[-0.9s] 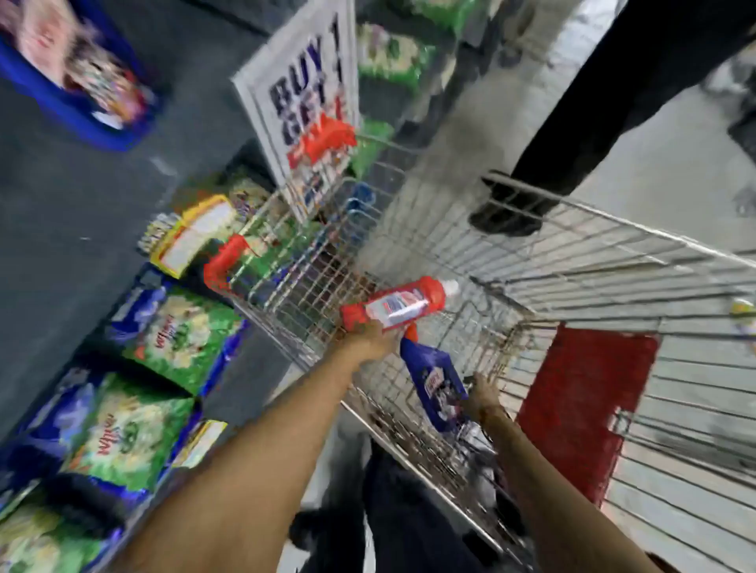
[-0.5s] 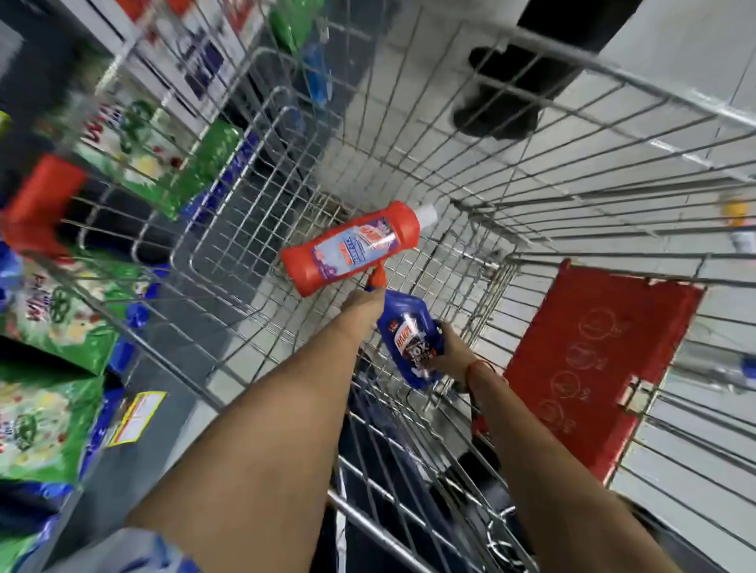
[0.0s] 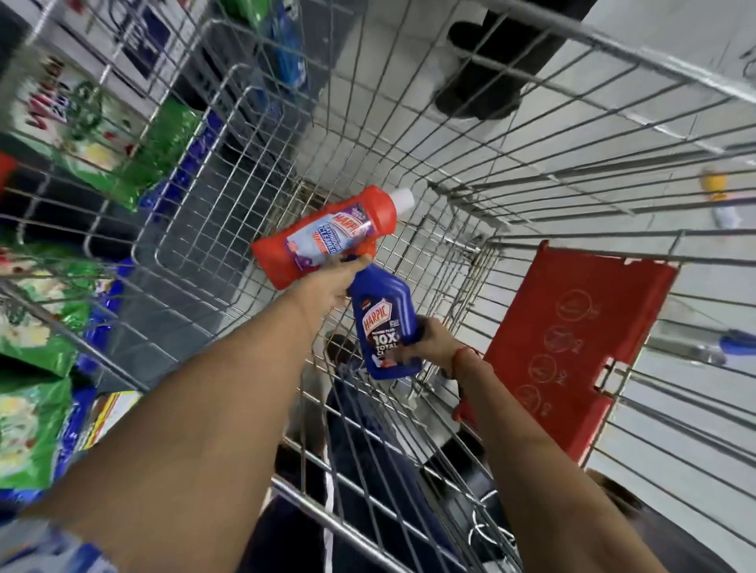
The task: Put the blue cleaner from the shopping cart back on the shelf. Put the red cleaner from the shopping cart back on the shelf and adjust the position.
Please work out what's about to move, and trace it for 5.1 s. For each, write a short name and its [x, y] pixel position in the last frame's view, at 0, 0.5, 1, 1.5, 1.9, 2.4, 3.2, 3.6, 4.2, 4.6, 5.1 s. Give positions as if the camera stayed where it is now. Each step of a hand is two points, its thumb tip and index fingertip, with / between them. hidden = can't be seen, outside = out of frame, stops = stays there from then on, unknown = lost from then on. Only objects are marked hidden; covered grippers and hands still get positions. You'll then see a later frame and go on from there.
blue Harpic cleaner bottle: [383, 319] [296, 247] hidden hidden hidden hidden hidden hidden hidden hidden hidden
red Harpic cleaner bottle: [330, 235] [330, 235] [330, 235] [330, 235] [330, 235] [330, 235] [342, 228] [331, 239] outside hidden hidden
left hand: [373, 254]/[367, 263] [252, 136]/[275, 165] unknown
right hand: [392, 359]/[397, 331] [328, 334]/[328, 295] outside unknown

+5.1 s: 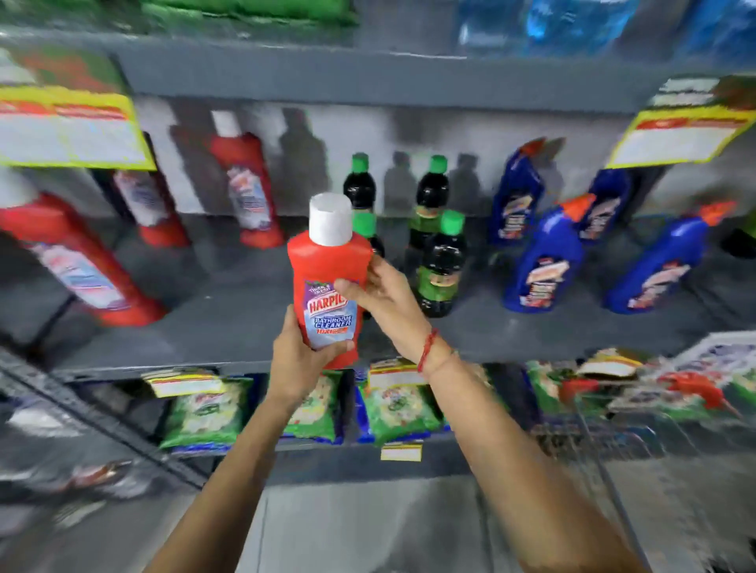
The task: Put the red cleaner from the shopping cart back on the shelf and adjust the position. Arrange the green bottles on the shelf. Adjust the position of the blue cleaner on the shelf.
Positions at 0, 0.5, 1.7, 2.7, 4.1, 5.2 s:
red Harpic cleaner bottle: [330, 289] [258, 263] [276, 268] [263, 269] [210, 259] [210, 259]
red Harpic cleaner bottle: [68, 258] [68, 258] [61, 255] [66, 255] [106, 278] [106, 278]
dark Sunny bottle with green cap: [370, 246] [370, 246] [370, 246] [370, 246] [353, 272] [351, 268]
left hand: [351, 347]/[322, 308] [261, 306]/[230, 277] [157, 316]/[81, 303] [155, 315]/[91, 309] [372, 311]/[345, 289] [535, 308]/[512, 289]
right hand: [338, 289]/[339, 263] [235, 257]/[239, 234] [235, 316]/[245, 286] [225, 323]/[245, 293] [410, 305]/[436, 285] [599, 287]/[648, 283]

